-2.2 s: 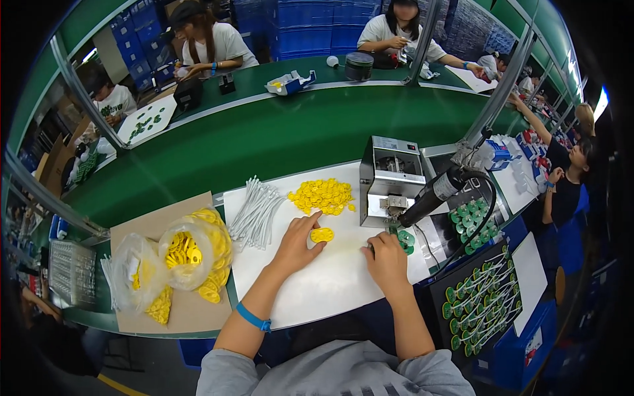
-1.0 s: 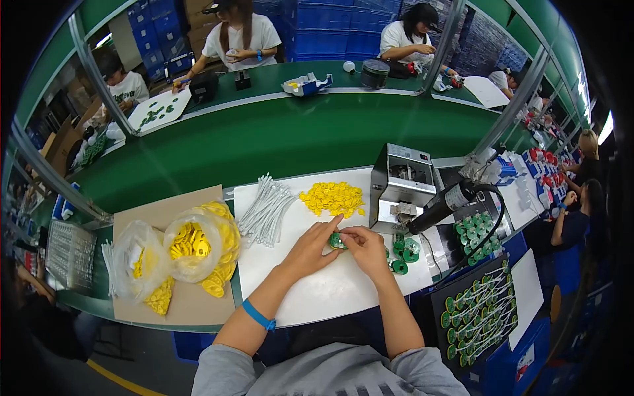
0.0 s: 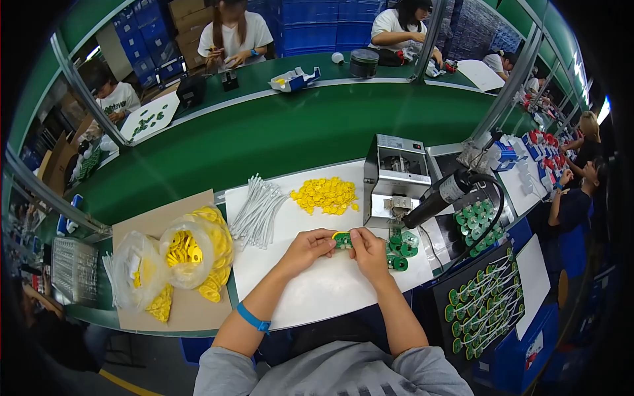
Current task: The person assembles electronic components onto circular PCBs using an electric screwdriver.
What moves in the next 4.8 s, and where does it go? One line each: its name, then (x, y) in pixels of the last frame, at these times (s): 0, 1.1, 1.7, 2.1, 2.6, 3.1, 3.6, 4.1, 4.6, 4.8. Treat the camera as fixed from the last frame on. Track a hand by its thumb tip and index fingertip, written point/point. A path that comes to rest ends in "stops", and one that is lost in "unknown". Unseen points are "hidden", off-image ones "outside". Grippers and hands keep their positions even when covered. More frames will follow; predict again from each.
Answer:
round green circuit board: (343, 241) (330, 241) (327, 243) (329, 245) stops
yellow plastic disc: (340, 236) (328, 237) (327, 237) (329, 240) stops
left hand: (334, 241)/(341, 237) (320, 243)/(328, 237) (319, 243)/(326, 238) (323, 239)/(328, 239) (325, 239)/(330, 241) (327, 241)/(332, 240) stops
right hand: (351, 234)/(348, 237) (338, 235)/(336, 237) stops

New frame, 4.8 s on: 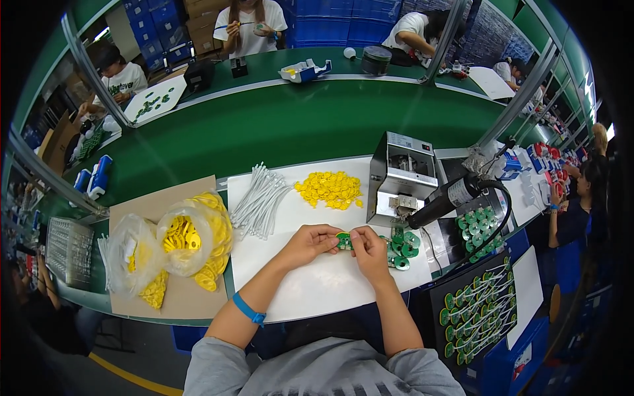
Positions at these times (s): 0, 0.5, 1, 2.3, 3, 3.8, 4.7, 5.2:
round green circuit board: (344, 241) (344, 240) (342, 238) (360, 227) (349, 229) (349, 233) (355, 231) (335, 231)
yellow plastic disc: (343, 236) (342, 234) hidden (360, 232) hidden hidden (356, 235) hidden
black electric screwdriver: (444, 201) (444, 201) (444, 201) (441, 179) (389, 205) (380, 202) (444, 178) (394, 201)
left hand: (337, 242)/(343, 234) (338, 240)/(343, 233) (347, 246)/(350, 229) (359, 235)/(361, 224) (348, 237)/(350, 225) (347, 242)/(349, 230) (354, 240)/(356, 226) (338, 240)/(336, 205)
right hand: (351, 233)/(350, 237) (352, 234)/(349, 235) (352, 233)/(351, 227) (425, 172)/(434, 166) (371, 197)/(381, 182) (359, 203)/(367, 196) (432, 169)/(435, 173) (364, 192)/(376, 171)

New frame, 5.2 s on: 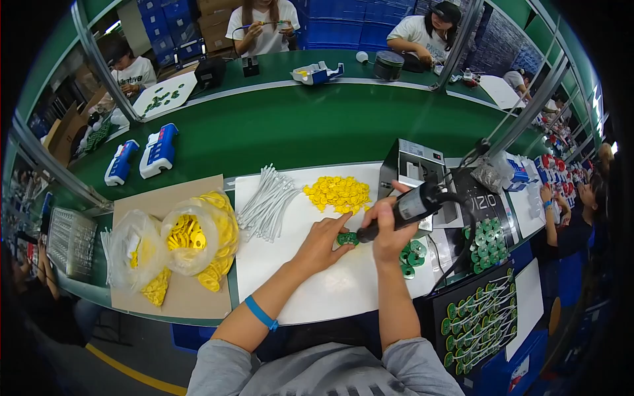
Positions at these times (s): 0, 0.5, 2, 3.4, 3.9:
round green circuit board: (348, 239) (330, 239) (343, 267) (379, 221) (295, 199)
yellow plastic disc: hidden hidden (343, 271) (377, 216) (291, 196)
black electric screwdriver: (404, 210) (376, 209) (453, 218) stops
left hand: (350, 248)/(350, 213) (336, 248)/(337, 218) (343, 283)/(350, 266) (388, 229)/(379, 207) (294, 206)/(299, 185)
right hand: (382, 202)/(394, 181) (337, 206)/(349, 191) (263, 262)/(259, 259) (402, 228)/(396, 216) (310, 210)/(310, 207)

